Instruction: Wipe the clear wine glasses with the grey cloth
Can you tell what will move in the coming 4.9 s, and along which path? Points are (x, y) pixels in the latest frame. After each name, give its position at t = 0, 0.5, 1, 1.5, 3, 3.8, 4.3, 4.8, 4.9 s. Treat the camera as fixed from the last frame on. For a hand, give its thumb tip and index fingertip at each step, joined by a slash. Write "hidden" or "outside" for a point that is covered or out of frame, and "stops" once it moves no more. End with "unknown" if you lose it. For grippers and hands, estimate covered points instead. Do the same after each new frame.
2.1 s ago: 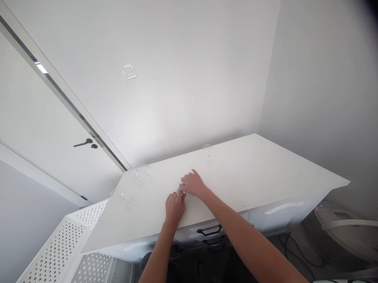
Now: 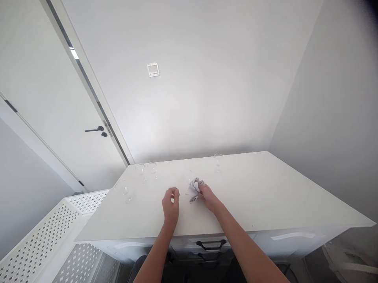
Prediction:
grey cloth: (196, 189) (187, 177) (186, 176) hidden (193, 172) (193, 176) (195, 173) (188, 180) (186, 184)
clear wine glass: (184, 189) (182, 170) (179, 170) (176, 168) (185, 174) (180, 173) (181, 172) (178, 169) (179, 169)
left hand: (179, 191)/(181, 189) (182, 168)/(187, 170) (180, 167)/(184, 169) (174, 166)/(178, 164) (191, 184)/(187, 173) (184, 181)/(180, 172) (184, 181)/(179, 171) (184, 169)/(177, 164) (184, 169)/(178, 164)
right hand: (192, 181)/(191, 187) (185, 178)/(184, 178) (185, 179)/(186, 179) unknown

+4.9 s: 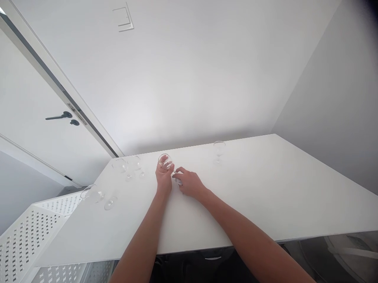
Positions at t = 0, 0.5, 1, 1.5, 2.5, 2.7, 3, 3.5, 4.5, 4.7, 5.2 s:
grey cloth: (179, 182) (180, 180) (192, 178) (194, 178) (188, 175) (180, 174) (185, 167) (187, 166) (185, 169) stops
clear wine glass: (167, 165) (178, 163) (203, 153) (206, 152) stops
clear wine glass: (137, 165) (137, 165) (137, 165) (137, 165) (144, 163) (158, 161) (164, 162) (169, 162) (174, 165) stops
left hand: (174, 164)/(167, 158) (183, 167)/(175, 155) (162, 163)/(162, 165) (145, 170)/(148, 174) (137, 168)/(142, 164) (152, 161)/(154, 158) (164, 160)/(164, 158) (172, 162)/(169, 158) (176, 166)/(173, 162) (174, 164)/(171, 162) (174, 164)/(171, 164)
right hand: (182, 184)/(173, 179) (183, 182)/(179, 176) (194, 175)/(197, 167) (196, 175)/(196, 176) (188, 169)/(187, 170) (186, 161)/(182, 165) (194, 158)/(191, 159) (190, 167)/(186, 160) (187, 176)/(181, 158) (189, 174)/(186, 155) (187, 176)/(184, 156)

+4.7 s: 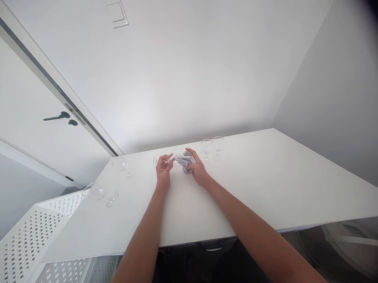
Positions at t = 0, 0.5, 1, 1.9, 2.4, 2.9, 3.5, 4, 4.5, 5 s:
grey cloth: (185, 163) (183, 163) (182, 164) (181, 164) (179, 167) (182, 164) (181, 166) (195, 154) (190, 158) (186, 159)
clear wine glass: (173, 161) (172, 161) (174, 162) (174, 160) (169, 164) (171, 160) (174, 161) (189, 176) (178, 160) (176, 159)
left hand: (173, 160)/(170, 158) (173, 160)/(170, 160) (175, 161)/(173, 159) (178, 162)/(174, 155) (166, 158)/(165, 155) (169, 159)/(170, 156) (175, 160)/(174, 156) (179, 163)/(185, 164) (181, 163)/(184, 161) (184, 163)/(186, 161)
right hand: (188, 169)/(185, 151) (187, 171)/(183, 152) (185, 172)/(181, 153) (186, 172)/(183, 150) (185, 174)/(179, 152) (186, 172)/(182, 149) (181, 168)/(181, 151) (195, 162)/(195, 154) (197, 150)/(198, 158) (184, 159)/(183, 149)

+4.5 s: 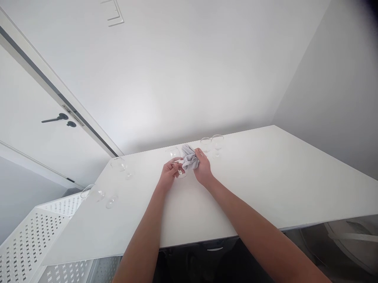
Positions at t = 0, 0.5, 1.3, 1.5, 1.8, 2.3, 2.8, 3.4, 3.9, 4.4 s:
grey cloth: (190, 157) (185, 159) (182, 157) (185, 160) (188, 156) (189, 161) (179, 158) (176, 173) (177, 177) (175, 175)
clear wine glass: (177, 160) (175, 159) (181, 160) (185, 163) (187, 160) (186, 166) (182, 158) (171, 161) (170, 160) (168, 161)
left hand: (180, 163)/(184, 161) (184, 163)/(186, 161) (183, 164)/(186, 172) (184, 167)/(186, 178) (189, 167)/(182, 177) (186, 169)/(183, 180) (182, 162)/(181, 168) (167, 158)/(172, 154) (161, 157)/(171, 154) (160, 156)/(169, 154)
right hand: (196, 149)/(197, 157) (184, 158)/(182, 149) (188, 155)/(184, 158) (188, 159)/(185, 154) (183, 160)/(187, 152) (186, 157)/(187, 156) (176, 163)/(180, 154) (172, 171)/(176, 171) (172, 170)/(173, 173) (171, 169)/(173, 172)

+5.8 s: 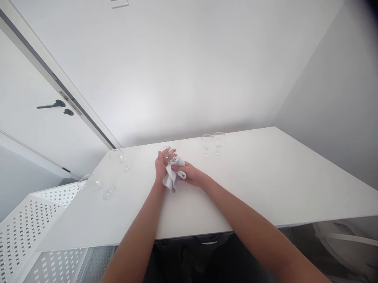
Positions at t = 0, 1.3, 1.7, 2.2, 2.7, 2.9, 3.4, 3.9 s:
grey cloth: (174, 173) (180, 161) (181, 161) (180, 168) (181, 178) (194, 182) (221, 176) (221, 185)
clear wine glass: (168, 156) (165, 154) (166, 153) (157, 157) (172, 160) (187, 161) (217, 153) (212, 160)
left hand: (160, 150)/(170, 149) (161, 153)/(166, 148) (160, 155)/(165, 146) (163, 153)/(162, 147) (177, 161)/(179, 149) (180, 163)/(182, 151) (181, 165)/(182, 178) (152, 189)/(156, 200)
right hand: (169, 167)/(170, 169) (177, 160)/(179, 159) (179, 159)/(182, 161) (185, 172)/(175, 162) (187, 180)/(180, 173) (201, 186)/(191, 170) (226, 181)/(218, 164) (222, 182)/(222, 167)

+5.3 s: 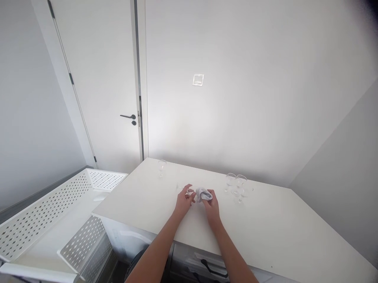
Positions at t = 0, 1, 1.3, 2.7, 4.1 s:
grey cloth: (203, 195) (202, 199) (200, 198) (199, 200) (212, 197)
clear wine glass: (191, 193) (196, 190) (194, 189) (193, 190) (202, 193)
left hand: (195, 192)/(193, 187) (196, 193)/(200, 189) (197, 195)/(199, 188) (196, 192)/(195, 185) (200, 196)/(202, 194)
right hand: (203, 195)/(205, 194) (207, 197)/(209, 184) (198, 202)/(200, 187) (197, 204)/(197, 188) (212, 196)/(214, 189)

